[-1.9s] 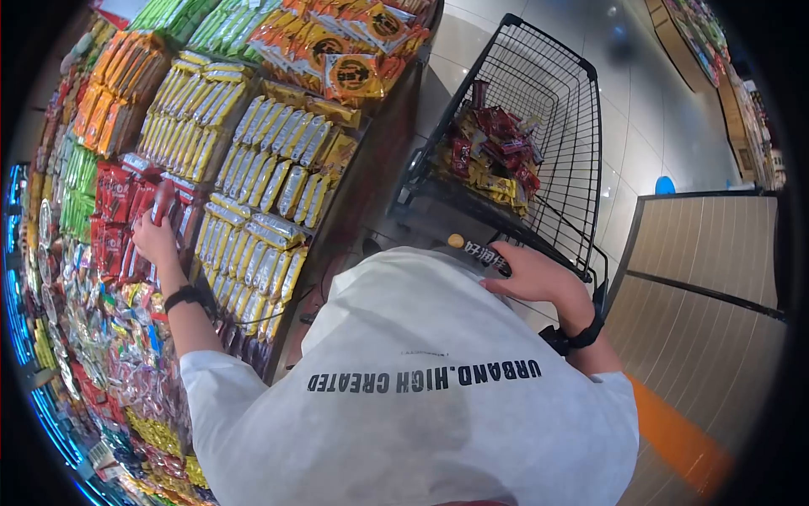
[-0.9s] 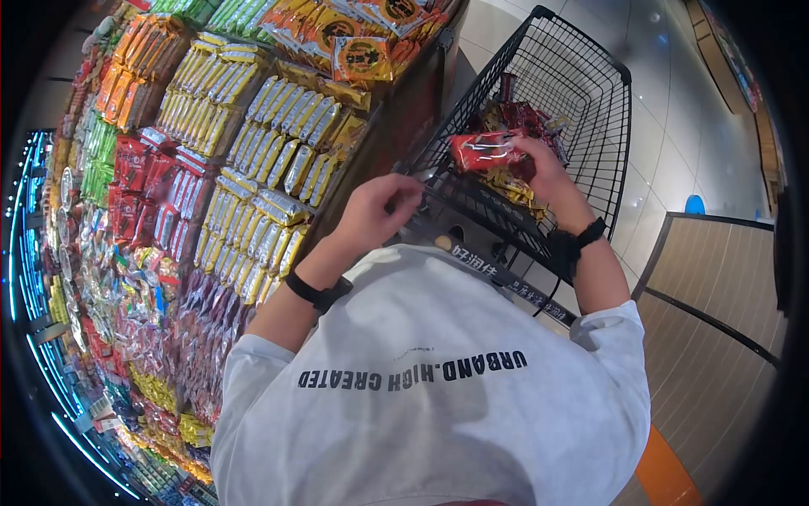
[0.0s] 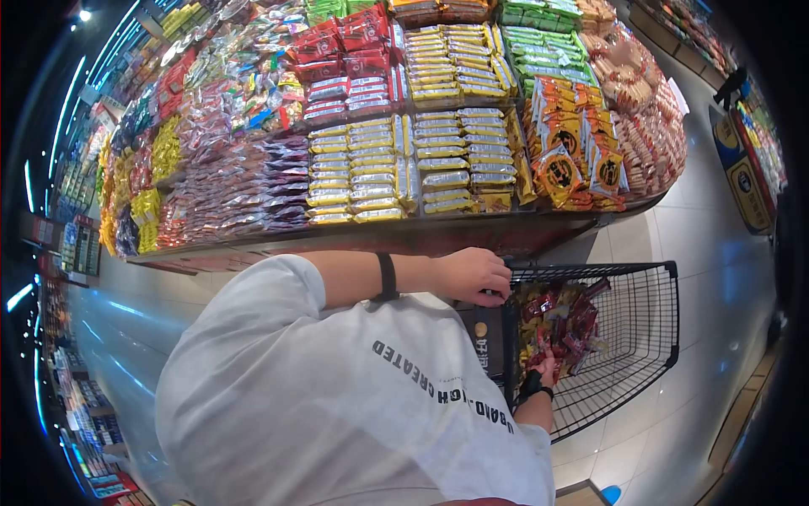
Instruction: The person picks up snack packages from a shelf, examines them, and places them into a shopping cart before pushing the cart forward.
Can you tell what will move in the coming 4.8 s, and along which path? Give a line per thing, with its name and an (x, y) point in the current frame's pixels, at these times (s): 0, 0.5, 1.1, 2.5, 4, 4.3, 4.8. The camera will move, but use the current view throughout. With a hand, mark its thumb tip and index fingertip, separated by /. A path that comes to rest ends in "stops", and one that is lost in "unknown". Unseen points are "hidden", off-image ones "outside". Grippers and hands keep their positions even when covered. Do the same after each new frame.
red snack packet: hidden hidden hidden hidden (458, 123) (546, 289) (535, 342)
left hand: (499, 303)/(500, 297) (497, 300)/(497, 295) (488, 292)/(493, 287) (348, 97)/(335, 79) (431, 98)/(435, 87) (540, 254)/(552, 250) (544, 297)/(548, 306)
right hand: (547, 343)/(536, 349) (544, 346)/(534, 348) (552, 334)/(545, 338) (509, 303)/(510, 305) (575, 329)/(570, 321) (561, 353)/(558, 342) (547, 370)/(541, 364)

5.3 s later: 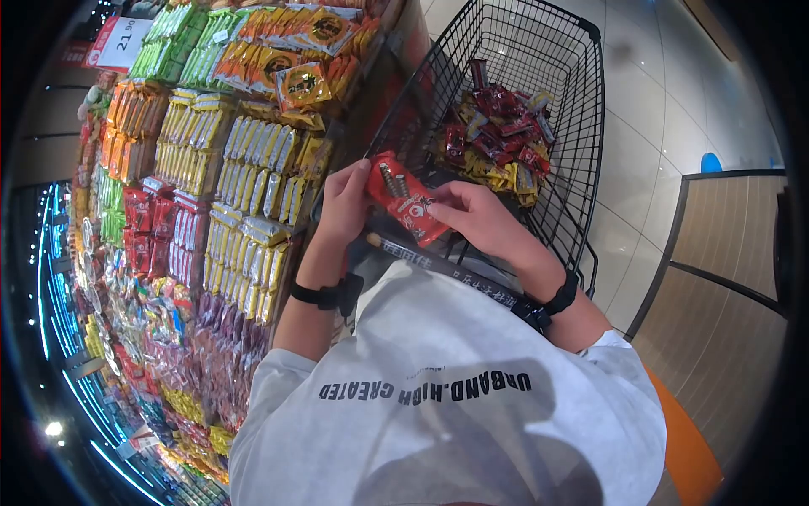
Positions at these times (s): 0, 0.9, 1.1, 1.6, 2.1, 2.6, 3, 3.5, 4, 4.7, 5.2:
red snack packet: (407, 199) (425, 194) (425, 195) (428, 197) (421, 192) (422, 191) (428, 190) (430, 190) (435, 184) (429, 190) (428, 190)
left hand: (365, 162)/(386, 167) (385, 166)/(398, 170) (383, 166)/(395, 168) (388, 167)/(393, 171) (380, 161)/(386, 163) (371, 161)/(378, 160) (379, 168)/(387, 167) (385, 171)/(387, 170) unknown
right hand: (431, 209)/(429, 204) (450, 181)/(450, 181) (451, 180)/(451, 181) (451, 181)/(454, 182) (456, 178)/(452, 177) (468, 167)/(454, 170) (474, 165)/(469, 165) (472, 168)/(472, 167) stops

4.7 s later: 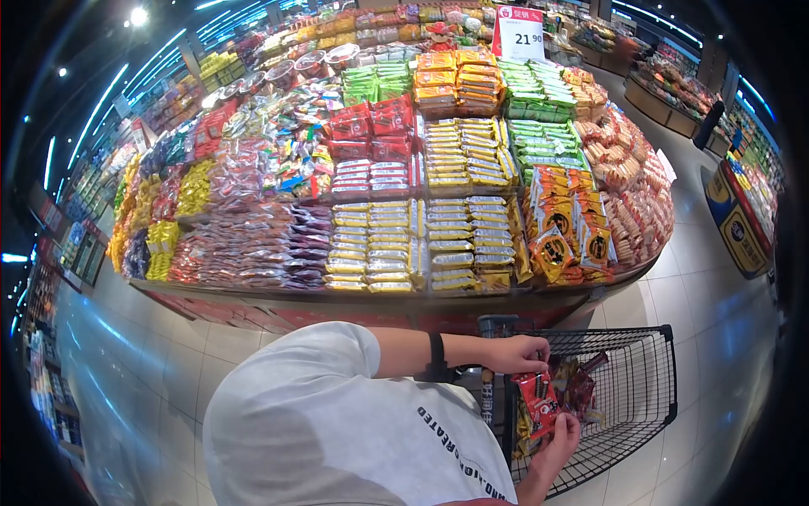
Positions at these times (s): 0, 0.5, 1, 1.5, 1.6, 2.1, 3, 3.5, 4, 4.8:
red snack packet: (538, 400) (538, 399) (539, 401) (537, 402) (537, 402) (538, 401) (542, 400) (544, 400) (547, 400) (535, 427)
right hand: (564, 417)/(564, 417) (563, 415)/(563, 417) (563, 414)/(562, 408) (562, 416)/(560, 413) (562, 416)/(560, 413) (563, 415)/(560, 415) (563, 413)/(559, 408) (560, 412)/(553, 408) (564, 413)/(558, 406) (542, 433)/(536, 435)

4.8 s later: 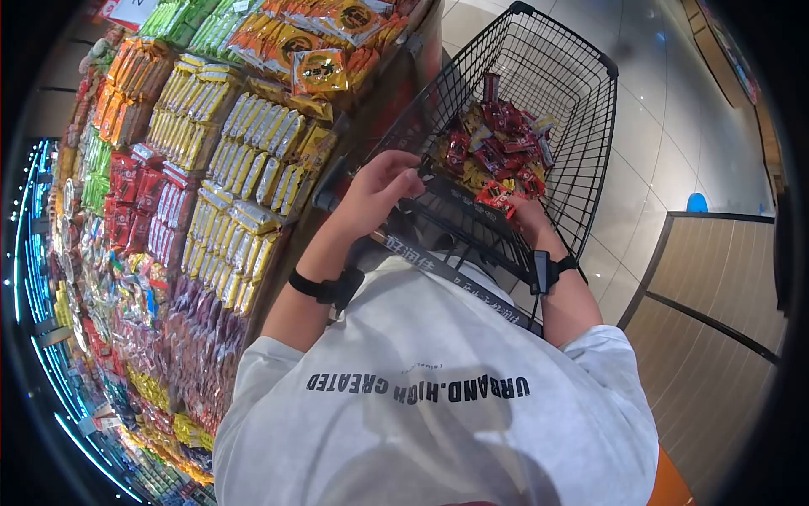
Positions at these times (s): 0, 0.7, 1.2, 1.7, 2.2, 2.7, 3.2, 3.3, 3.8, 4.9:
red snack packet: (497, 197) (505, 214) (509, 213) hidden hidden hidden hidden hidden hidden hidden
red snack packet: hidden hidden hidden hidden hidden hidden hidden hidden (143, 191) (374, 201)
left hand: (413, 172)/(419, 163) (414, 173)/(419, 164) (427, 192)/(432, 183) (345, 206)/(356, 197) (171, 207)/(175, 205) (144, 203)/(139, 203) (153, 201)/(141, 196) (153, 202)/(142, 197) (145, 200)/(136, 194) (345, 209)/(351, 170)
right hand: (509, 196)/(507, 201) (508, 208)/(504, 212) (520, 215)/(518, 222) (528, 197)/(522, 204) (457, 171)/(450, 179) (377, 215)/(381, 215) (358, 225)/(371, 222) (356, 225)/(369, 222) (360, 235)/(369, 225) (398, 198)/(404, 187)

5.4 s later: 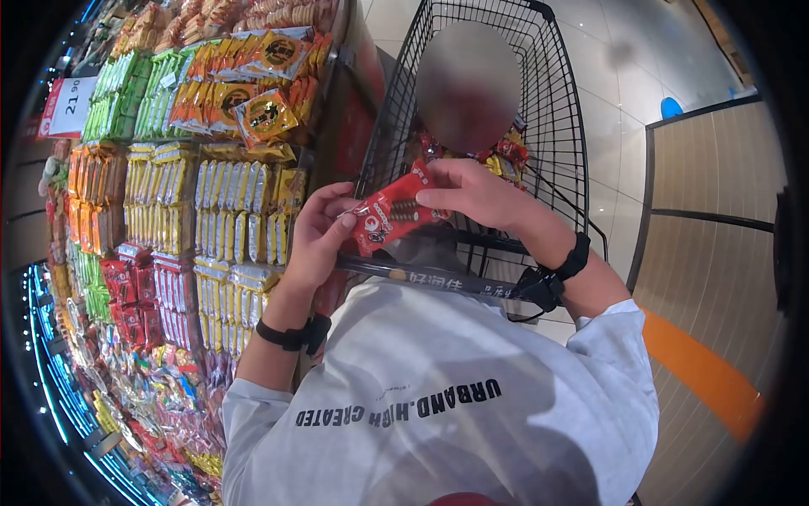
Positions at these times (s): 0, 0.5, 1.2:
red snack packet: (397, 210) (447, 121) (488, 159)
left hand: (353, 218)/(350, 187) (375, 212)/(370, 190) (395, 225)/(390, 212)
right hand: (418, 195)/(412, 195) (468, 114)/(461, 118) (492, 159)/(495, 164)

